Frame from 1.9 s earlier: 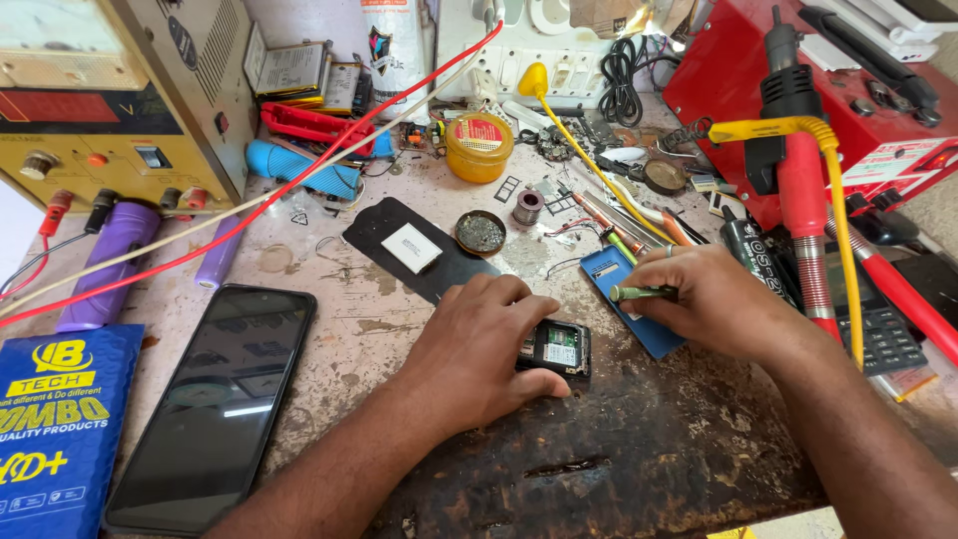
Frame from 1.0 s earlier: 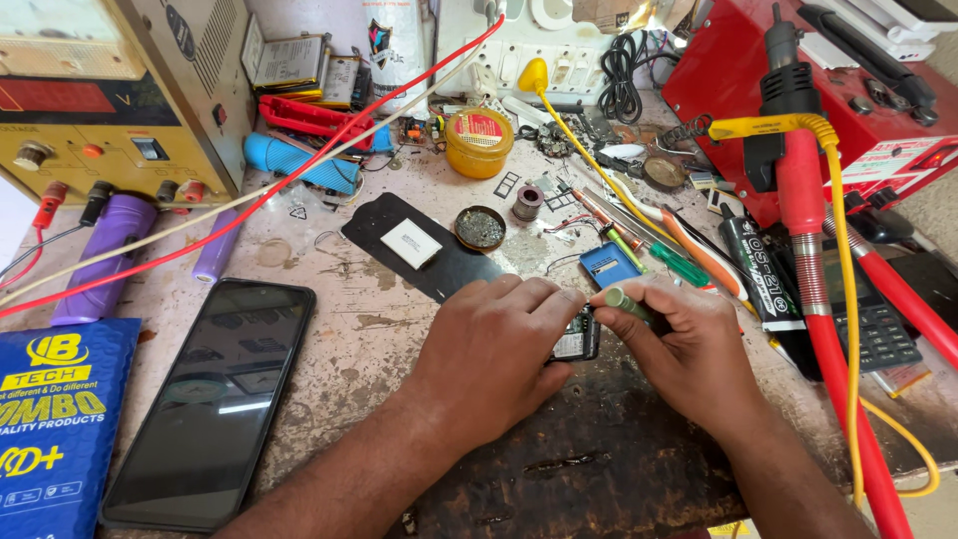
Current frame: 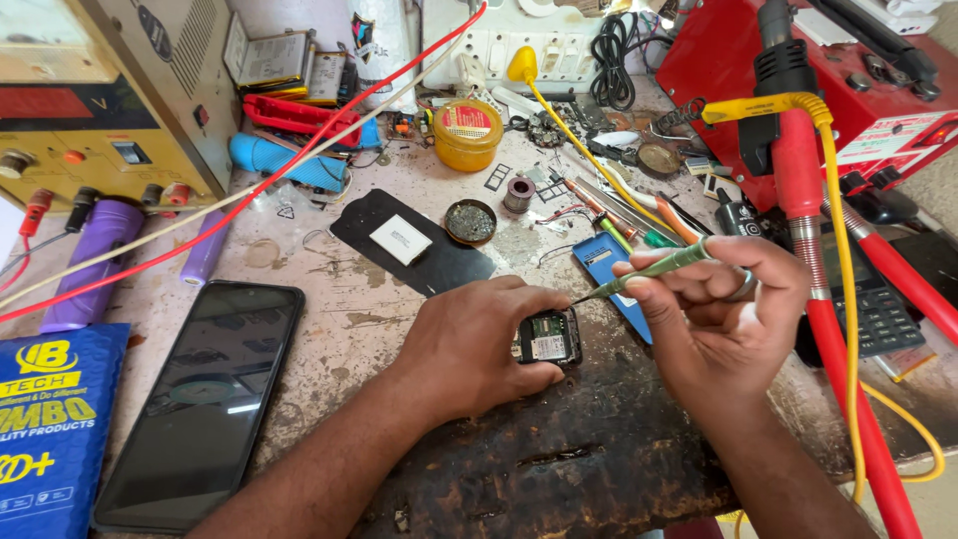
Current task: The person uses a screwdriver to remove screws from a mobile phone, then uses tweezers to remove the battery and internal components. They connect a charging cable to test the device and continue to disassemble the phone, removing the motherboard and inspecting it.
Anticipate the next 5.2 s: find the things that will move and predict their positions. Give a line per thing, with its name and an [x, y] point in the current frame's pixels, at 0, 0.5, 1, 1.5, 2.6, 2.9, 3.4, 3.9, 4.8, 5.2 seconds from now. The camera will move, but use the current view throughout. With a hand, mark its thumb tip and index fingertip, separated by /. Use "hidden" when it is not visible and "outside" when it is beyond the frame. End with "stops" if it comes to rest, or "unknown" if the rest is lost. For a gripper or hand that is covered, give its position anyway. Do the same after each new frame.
green precision screwdriver: [644, 273] [638, 278] [617, 276] [621, 287] [572, 263] [582, 258] [581, 258] [582, 256] [578, 255] [573, 263]
left hand: [553, 381]/[562, 304] [554, 381]/[559, 306] [557, 384]/[559, 306] [553, 383]/[548, 304] [552, 390]/[540, 316] [550, 388]/[541, 311] [545, 385]/[541, 305] [543, 383]/[513, 279] stops
right hand: [641, 283]/[719, 246] [627, 292]/[701, 257] [615, 293]/[676, 256] [606, 304]/[679, 268] [570, 291]/[595, 232] [570, 292]/[605, 224] [568, 289]/[617, 218] [566, 289]/[610, 226] [568, 286]/[602, 225] [561, 294]/[597, 234]

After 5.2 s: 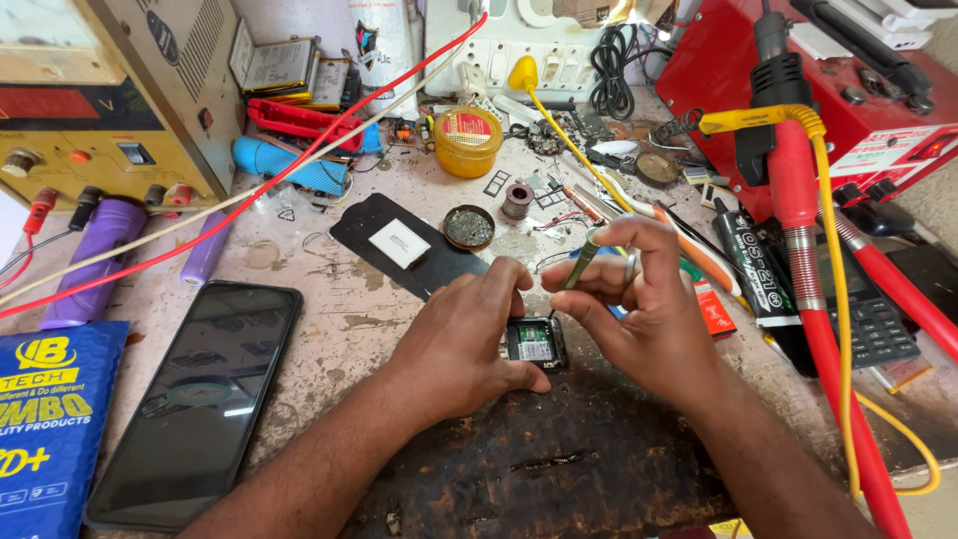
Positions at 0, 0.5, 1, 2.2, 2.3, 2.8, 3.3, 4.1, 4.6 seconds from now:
small black mobile phone with open back: [530, 343] [526, 341] [544, 314] [530, 307] [522, 306] [525, 346] [534, 349] [553, 369] [555, 370]
green precision screwdriver: [578, 269] [687, 208] [616, 266] [591, 263] [595, 267] [611, 244] [572, 266] [570, 270] [640, 248]
left hand: [548, 393]/[520, 289] [545, 388]/[520, 306] [559, 361]/[538, 276] [568, 352]/[524, 259] [570, 346]/[520, 265] [549, 314]/[531, 272] [557, 323]/[550, 272] [554, 335]/[555, 291] [556, 334]/[552, 316]
right hand: [565, 300]/[602, 241] [650, 232]/[733, 157] [597, 276]/[602, 259] [593, 277]/[606, 264] [590, 276]/[596, 268] [596, 254]/[602, 255] [566, 287]/[561, 276] [568, 299]/[559, 286] [632, 263]/[721, 208]

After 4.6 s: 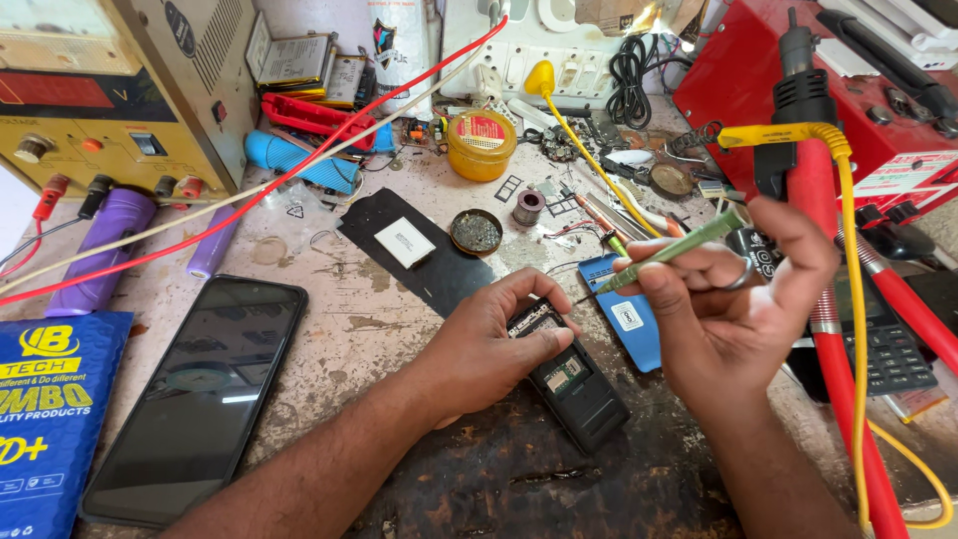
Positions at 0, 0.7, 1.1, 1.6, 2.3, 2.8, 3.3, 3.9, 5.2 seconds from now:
small black mobile phone with open back: [567, 376] [568, 380] [568, 376] [575, 383] [575, 383] [574, 381] [584, 372] [562, 358] [550, 344]
green precision screwdriver: [659, 258] [615, 284] [608, 281] [605, 275] [612, 280] [607, 279] [711, 226] [622, 279] [594, 287]
left hand: [570, 339]/[566, 321] [572, 341]/[564, 324] [567, 337]/[563, 314] [572, 345]/[564, 324] [570, 344]/[562, 325] [569, 342]/[560, 322] [578, 340]/[571, 303] [556, 367]/[555, 310] [557, 347]/[558, 298]
right hand: [650, 273]/[742, 221] [593, 299]/[686, 251] [588, 306]/[660, 258] [583, 303]/[646, 248] [594, 303]/[659, 254] [585, 308]/[653, 254] [670, 253]/[777, 184] [603, 289]/[605, 274] [576, 295]/[579, 289]

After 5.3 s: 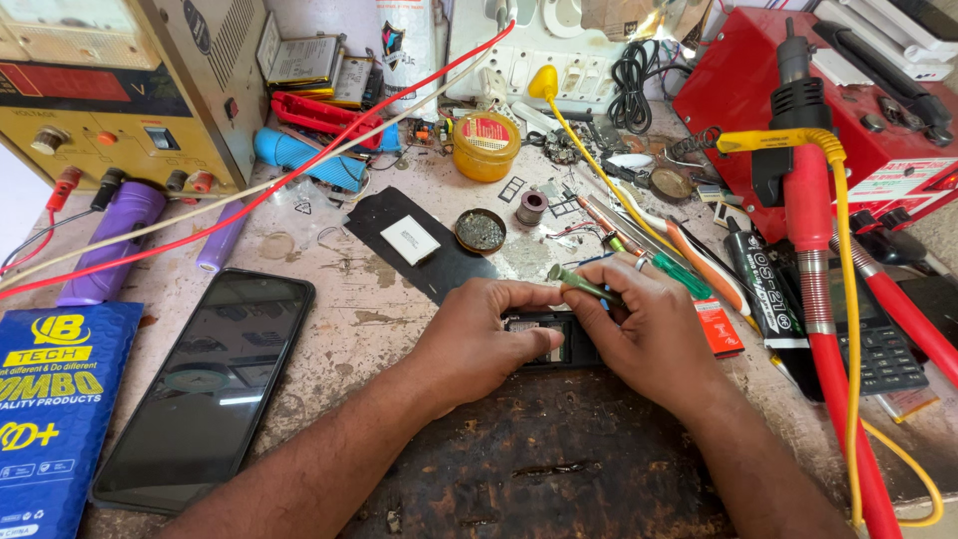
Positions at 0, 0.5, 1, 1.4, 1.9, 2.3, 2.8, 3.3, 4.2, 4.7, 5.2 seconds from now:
green precision screwdriver: [587, 286] [574, 305] [582, 302] [605, 262] [624, 272] [616, 272] [610, 286] [616, 288] [599, 283] stops
right hand: [572, 296]/[578, 282] [576, 311]/[576, 292] [561, 326]/[556, 312] [611, 281]/[592, 265] [618, 291]/[694, 242] [607, 295]/[675, 244] [594, 302]/[671, 258] [583, 301]/[662, 274] [574, 307]/[632, 259] [576, 301]/[629, 254] [570, 295]/[641, 242]

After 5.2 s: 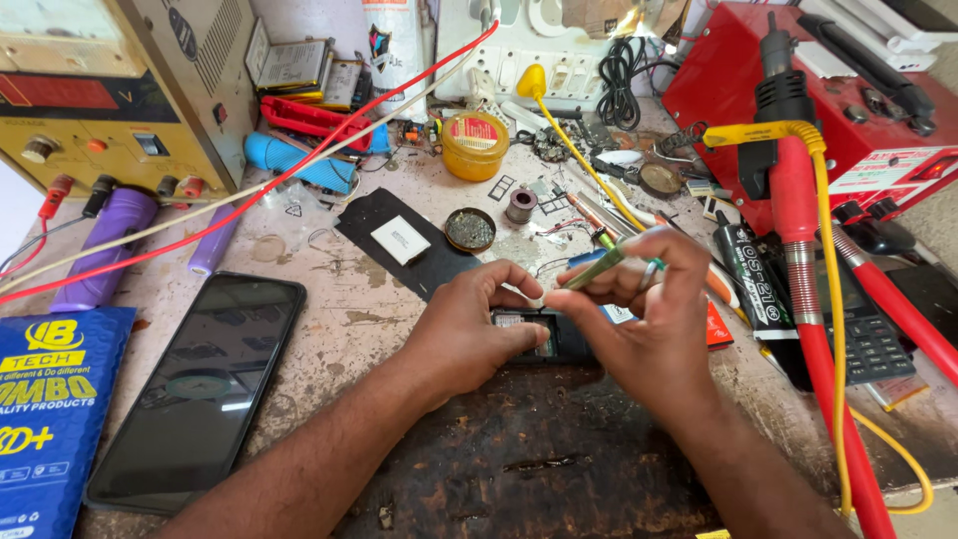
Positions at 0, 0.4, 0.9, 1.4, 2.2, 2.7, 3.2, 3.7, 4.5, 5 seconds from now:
small black mobile phone with open back: [546, 337] [528, 285] [520, 262] [519, 281] [523, 294] [525, 307] stops
green precision screwdriver: [587, 275] [636, 253] [598, 271] [603, 255] [581, 278] [709, 250] [657, 278] [643, 282] [634, 274] [627, 274]
left hand: [541, 337]/[531, 300] [520, 284]/[505, 251] [512, 260]/[503, 252] [548, 295]/[542, 245] [549, 308]/[547, 254] [547, 321]/[547, 251] [543, 322]/[546, 261] [547, 323]/[547, 266] [543, 320]/[541, 265] [542, 318]/[536, 263]
right hand: [562, 294]/[630, 241] [623, 269]/[625, 248] [593, 279]/[603, 271] [579, 273]/[573, 280] [558, 287]/[555, 274] [675, 254]/[697, 223] [640, 291]/[741, 270] [628, 297]/[724, 262] [619, 288]/[702, 256] [605, 293]/[695, 254]

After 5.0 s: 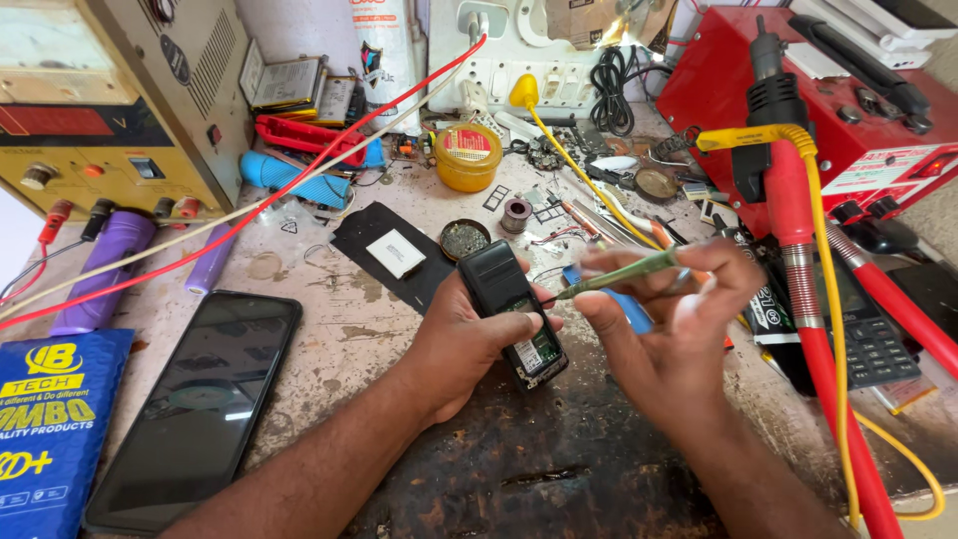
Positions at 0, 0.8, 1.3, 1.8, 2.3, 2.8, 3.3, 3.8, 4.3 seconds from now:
small black mobile phone with open back: [512, 313] [509, 315] [507, 312] [511, 314] [524, 309] [533, 297] [554, 303] [552, 312] [564, 359]
green precision screwdriver: [611, 277] [607, 274] [603, 270] [598, 275] [656, 220] [641, 264] [641, 264] [641, 264] hidden
black metal tweezers: hidden hidden hidden hidden hidden hidden [688, 212] [688, 200] [667, 251]
left hand: [534, 323]/[527, 268] [530, 326]/[524, 269] [529, 321]/[521, 266] [529, 322]/[524, 266] [539, 319]/[537, 266] [538, 328]/[534, 273] [550, 326]/[551, 279] [538, 329]/[553, 291] [563, 328]/[567, 332]
right hand: [594, 296]/[678, 256] [580, 292]/[670, 251] [580, 293]/[655, 257] [573, 295]/[649, 257] [647, 253]/[666, 207] [699, 249]/[701, 231] [711, 232]/[720, 204] [674, 221]/[673, 193] [661, 238]/[651, 208]

